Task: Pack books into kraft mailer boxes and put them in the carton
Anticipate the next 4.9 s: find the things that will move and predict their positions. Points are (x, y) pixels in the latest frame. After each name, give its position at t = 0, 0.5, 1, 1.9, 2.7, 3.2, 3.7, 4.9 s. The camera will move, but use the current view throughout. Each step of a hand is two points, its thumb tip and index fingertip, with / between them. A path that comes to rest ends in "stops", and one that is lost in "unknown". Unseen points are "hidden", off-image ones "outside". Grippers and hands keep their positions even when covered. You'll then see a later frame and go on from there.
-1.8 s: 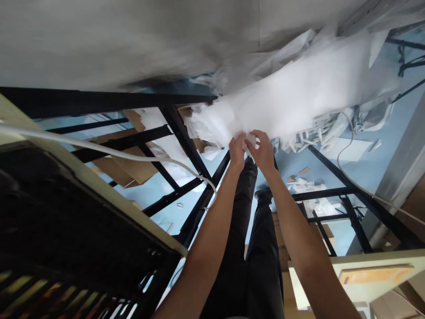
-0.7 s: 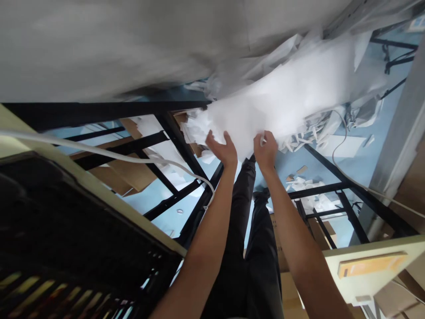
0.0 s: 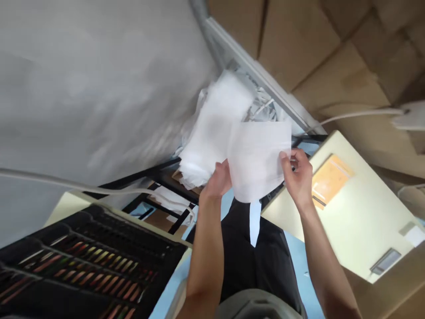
white foam wrapping sheet: (259, 160) (360, 230) (361, 228) (353, 223) (348, 218) stops
yellow-orange textbook: (330, 180) (330, 180) (330, 180) (330, 180) (330, 180) (327, 178) (357, 201) (342, 213)
left hand: (225, 157)/(241, 156) (366, 230)/(356, 220) (364, 236)/(368, 226) (339, 207)/(338, 210) (340, 221)/(345, 209) (314, 184)/(311, 170) (364, 216)/(351, 206) (327, 209)/(325, 204)
right hand: (282, 153)/(281, 158) (395, 239)/(379, 233) (374, 237)/(368, 233) (365, 239)/(369, 231) (340, 217)/(357, 211) (319, 198)/(332, 183) (347, 211)/(355, 196) (349, 222)/(346, 217)

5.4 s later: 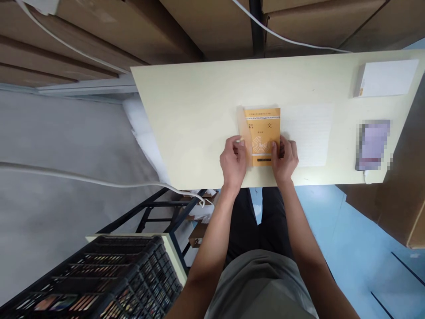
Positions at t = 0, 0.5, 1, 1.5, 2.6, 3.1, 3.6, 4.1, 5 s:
white foam wrapping sheet: (289, 134) (289, 132) (301, 131) (296, 133) (279, 136) (239, 137) (178, 120) (168, 106) (161, 110)
yellow-orange textbook: (262, 136) (263, 136) (280, 134) (299, 133) (282, 136) (240, 137) (176, 120) (166, 106) (165, 119)
left hand: (244, 142)/(242, 139) (251, 147)/(242, 146) (277, 147)/(270, 144) (284, 147)/(277, 137) (278, 147)/(272, 143) (236, 147)/(236, 144) (166, 134)/(163, 130) (155, 124)/(155, 115) outside/(109, 310)
right hand: (275, 142)/(277, 136) (274, 143)/(276, 131) (270, 175)/(271, 160) (307, 156)/(315, 144) (301, 150)/(301, 137) (264, 143)/(270, 131) (200, 118)/(203, 123) (190, 111)/(197, 114) (105, 255)/(123, 229)

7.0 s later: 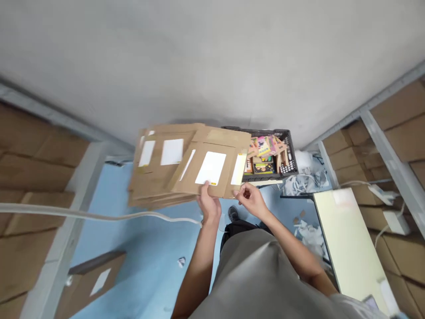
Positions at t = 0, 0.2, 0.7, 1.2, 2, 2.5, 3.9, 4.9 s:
kraft mailer box with white label: (212, 162) (285, 162) (394, 222) (410, 244) (414, 240) outside (405, 246) (403, 251)
left hand: (206, 181)/(208, 176) (265, 175)/(262, 170) (345, 208)/(339, 204) (356, 218)/(356, 215) (364, 219)/(362, 218) (371, 226)/(367, 225) (360, 232)/(362, 225) (353, 224)/(350, 224)
right hand: (233, 192)/(241, 197) (296, 194)/(293, 199) (384, 244)/(380, 241) (380, 270)/(376, 273) (383, 266)/(369, 261) (372, 254)/(367, 259) (360, 256)/(357, 254) (365, 259)/(358, 253)

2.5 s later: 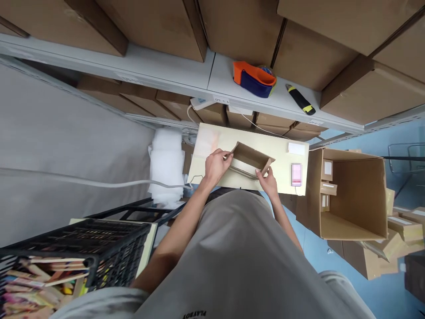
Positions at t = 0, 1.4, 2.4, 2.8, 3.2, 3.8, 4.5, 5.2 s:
kraft mailer box with white label: (251, 161) (244, 158) (247, 168) (244, 168) (217, 178) stops
orange and blue tape dispenser: (254, 79) (254, 79) (254, 79) (254, 79) (254, 79) (247, 79) (237, 147) (249, 165)
left hand: (231, 155)/(231, 155) (239, 163)/(237, 151) (231, 163)/(231, 163) (231, 162)/(232, 163) (235, 137)/(237, 136) (232, 124)/(235, 121) (234, 168)/(233, 164) (226, 173)/(228, 165)
right hand: (257, 170)/(266, 165) (258, 176)/(259, 172) (262, 172)/(260, 168) (263, 170)/(261, 168) (264, 139)/(263, 133) (251, 98)/(256, 88) (232, 161)/(233, 155) (252, 179)/(251, 172)

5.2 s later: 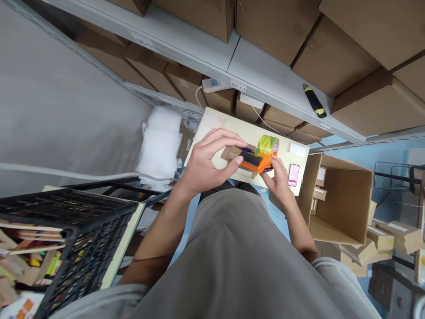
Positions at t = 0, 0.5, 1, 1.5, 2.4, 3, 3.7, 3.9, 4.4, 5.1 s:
kraft mailer box with white label: (234, 154) (234, 154) (234, 154) (234, 154) (234, 154) (234, 154) (234, 150) (253, 155) (270, 159) (270, 162)
orange and blue tape dispenser: (259, 155) (269, 159) (272, 158) (247, 166) (261, 155) (256, 163) (258, 163) (258, 162) (253, 163) (287, 176)
left hand: (244, 156)/(247, 148) (252, 159)/(254, 156) (252, 163)/(253, 166) (243, 154)/(238, 156) (222, 143)/(220, 145) (227, 149)/(225, 151) (239, 160)/(237, 147) (239, 173)/(244, 144) (240, 164)/(245, 145) (245, 166)/(247, 145)
right hand: (259, 169)/(258, 163) (266, 171)/(265, 163) (272, 170)/(267, 162) (247, 177)/(252, 171) (258, 155)/(268, 161) (252, 163)/(257, 167) (252, 165)/(259, 168) (253, 164)/(260, 167) (251, 163)/(254, 161) (290, 177)/(290, 184)

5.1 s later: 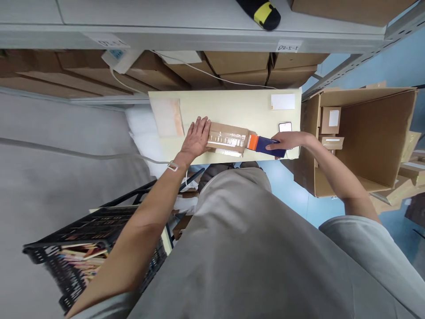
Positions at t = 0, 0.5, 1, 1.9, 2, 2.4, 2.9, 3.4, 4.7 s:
kraft mailer box with white label: (227, 140) (228, 141) (229, 141) (189, 156) (189, 156) (189, 156) (208, 142) (209, 145) (215, 136)
orange and blue tape dispenser: (266, 145) (270, 148) (261, 146) outside outside outside outside stops
left hand: (218, 147)/(210, 120) (219, 147)/(211, 121) (219, 149)/(213, 122) (171, 78)/(122, 8) (164, 70)/(120, 1) (182, 109)/(172, 85) (198, 142)/(194, 139) (196, 139)/(195, 139) (193, 133)/(199, 125)
right hand: (261, 152)/(272, 155) (265, 153)/(277, 156) (256, 150)/(264, 153) (132, 17)/(148, 2) (134, 2)/outside outside unknown

